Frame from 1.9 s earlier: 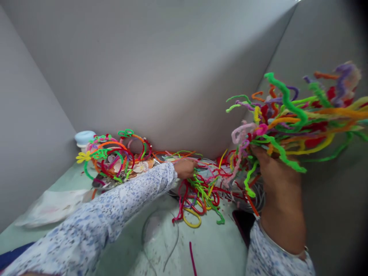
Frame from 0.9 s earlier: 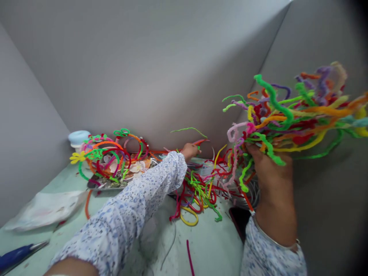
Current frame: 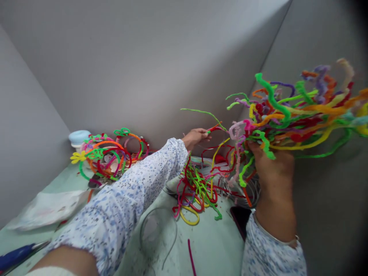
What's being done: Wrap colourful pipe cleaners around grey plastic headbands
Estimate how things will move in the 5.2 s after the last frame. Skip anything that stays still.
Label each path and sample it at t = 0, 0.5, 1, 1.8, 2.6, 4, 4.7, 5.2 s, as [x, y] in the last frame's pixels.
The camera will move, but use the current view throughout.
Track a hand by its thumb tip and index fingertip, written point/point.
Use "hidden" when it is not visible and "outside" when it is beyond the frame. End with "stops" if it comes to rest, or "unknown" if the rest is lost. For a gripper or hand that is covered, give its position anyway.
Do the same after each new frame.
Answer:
large bundle of colourful pipe cleaners: [292, 120] [291, 121] [286, 120] [233, 133] hidden [184, 160] stops
small tangle of red, lime and yellow pipe cleaners: [197, 192] [197, 192] [197, 192] [202, 195] [197, 176] [188, 197] [191, 192] [193, 193]
few thin green and orange pipe cleaners: [212, 126] [207, 134] [200, 143] [189, 143] hidden hidden hidden hidden
green pipe cleaner: hidden hidden hidden hidden hidden [184, 181] [212, 167] [219, 163]
left hand: [209, 134]/[210, 134] [208, 144]/[215, 140] [191, 155]/[198, 152] [187, 180]/[193, 178] [185, 170]/[187, 168] [168, 185]/[171, 185] [179, 193]/[179, 188] [177, 193]/[180, 187]
right hand: [252, 143]/[256, 136] [254, 143]/[255, 137] [244, 141]/[243, 145] [233, 151]/[241, 147] unknown

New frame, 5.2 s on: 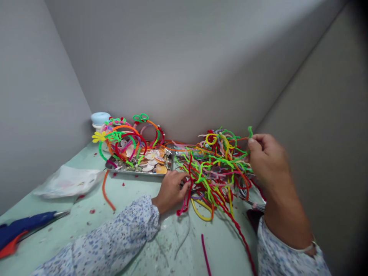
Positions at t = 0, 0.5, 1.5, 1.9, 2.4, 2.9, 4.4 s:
green pipe cleaner: [236, 159] [245, 159] [203, 156] [227, 169] [217, 163] [221, 166] [231, 157]
left hand: [189, 183]/[192, 178] [188, 182]/[191, 178] [202, 197]/[204, 195] [194, 182]/[202, 183] [197, 178]/[201, 185] [207, 192]/[212, 200] [197, 179]/[192, 184]
right hand: [251, 140]/[247, 140] [265, 136]/[263, 135] [209, 157]/[210, 163] [230, 137]/[226, 140] [228, 139]/[226, 143] [231, 138]/[231, 143] [267, 133]/[266, 139]

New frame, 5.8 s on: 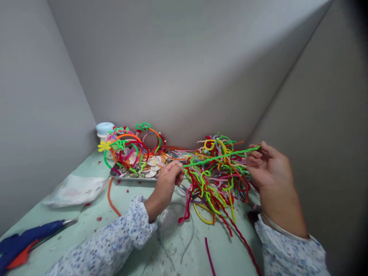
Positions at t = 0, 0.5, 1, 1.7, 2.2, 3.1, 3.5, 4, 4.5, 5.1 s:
green pipe cleaner: [221, 157] [218, 153] [219, 152] [201, 162] [198, 161] [206, 176] [207, 181] [207, 185] [204, 181] hidden
short purple pipe cleaner: hidden hidden hidden hidden hidden hidden hidden [223, 182] [219, 178] [202, 178]
left hand: [182, 165]/[181, 173] [176, 160]/[174, 168] [176, 160]/[174, 169] [175, 162]/[172, 171] [173, 161]/[171, 169] [186, 176]/[184, 183] [188, 183]/[186, 189] [190, 189]/[188, 195] [187, 182]/[184, 188] [198, 182]/[197, 189]

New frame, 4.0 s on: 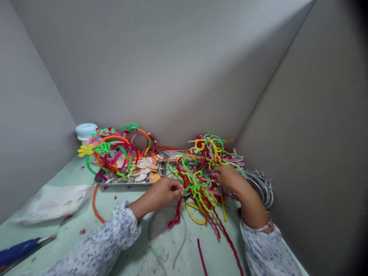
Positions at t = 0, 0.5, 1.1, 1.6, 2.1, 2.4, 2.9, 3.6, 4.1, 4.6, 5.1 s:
short purple pipe cleaner: [214, 181] [210, 179] [193, 181] [187, 178] [175, 163] [170, 155] [166, 156] [165, 157] [166, 156] [165, 154] [176, 162]
pale pink pipe cleaner: hidden hidden hidden hidden hidden hidden [231, 159] [232, 153] [232, 153] stops
left hand: [181, 192]/[179, 198] [178, 185]/[176, 191] [189, 185]/[188, 192] [188, 191]/[186, 195] [181, 175]/[181, 183] [175, 169]/[176, 175] [175, 166]/[175, 171] [175, 168]/[175, 172] [175, 170]/[173, 172] [172, 168]/[167, 175] [182, 180]/[178, 186]
right hand: [214, 175]/[213, 179] [208, 173]/[208, 179] [191, 175]/[192, 179] [185, 174]/[186, 179] [227, 168]/[226, 167] [229, 170]/[226, 168] [228, 164]/[227, 165] [233, 156]/[231, 158] [231, 158]/[229, 159] [228, 159]/[226, 161] [226, 160]/[223, 162]

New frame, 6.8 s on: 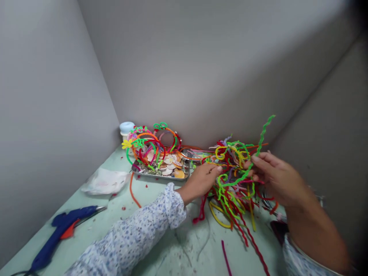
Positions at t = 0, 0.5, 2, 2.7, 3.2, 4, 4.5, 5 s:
green pipe cleaner: [251, 167] [229, 168] [225, 179] [230, 187] [230, 186] [225, 185] [227, 186] [248, 185]
grey plastic headband: [194, 234] [194, 234] [194, 234] [194, 234] [192, 229] [184, 199] [192, 209] [207, 215]
left hand: [222, 168]/[221, 179] [211, 193]/[213, 204] [202, 201]/[202, 213] [185, 176]/[186, 185] [181, 206]/[181, 205] [187, 196]/[186, 194] [197, 185]/[193, 185] [201, 193]/[206, 196]
right hand: [249, 158]/[249, 161] [226, 164]/[228, 168] [205, 203]/[203, 206] [218, 198]/[217, 202] [213, 201]/[213, 202] [206, 209]/[205, 209] [208, 210]/[206, 211] [228, 195]/[226, 197]

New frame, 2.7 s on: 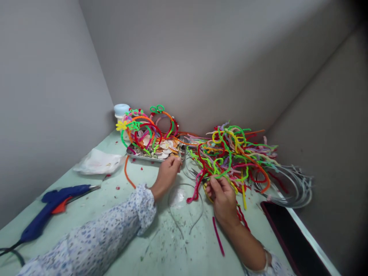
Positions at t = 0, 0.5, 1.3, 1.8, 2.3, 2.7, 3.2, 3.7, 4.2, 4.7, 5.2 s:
green pipe cleaner: [225, 167] [225, 166] [220, 165] [222, 165] [243, 165] [245, 164] [232, 166] [230, 166] [227, 164] [225, 163] [224, 162]
grey plastic headband: [186, 205] [186, 206] [178, 171] [186, 178] [201, 190] [209, 188] [198, 173] [199, 164] [197, 163] stops
left hand: [181, 158]/[181, 167] [176, 187]/[176, 186] [182, 173]/[180, 171] [192, 161]/[188, 162] [195, 173]/[201, 176] [206, 190]/[208, 194] [198, 179]/[198, 172] [197, 179]/[200, 178] [197, 178]/[200, 180] [199, 180]/[199, 185] [199, 179]/[198, 187]
right hand: [213, 178]/[211, 182] [208, 180]/[207, 182] [200, 187]/[199, 188] [202, 187]/[200, 189] [222, 175]/[220, 178] [228, 174]/[225, 175] [210, 182]/[208, 182] [205, 186]/[202, 185] [205, 183]/[203, 185] [204, 181]/[201, 185] [201, 183]/[200, 186]

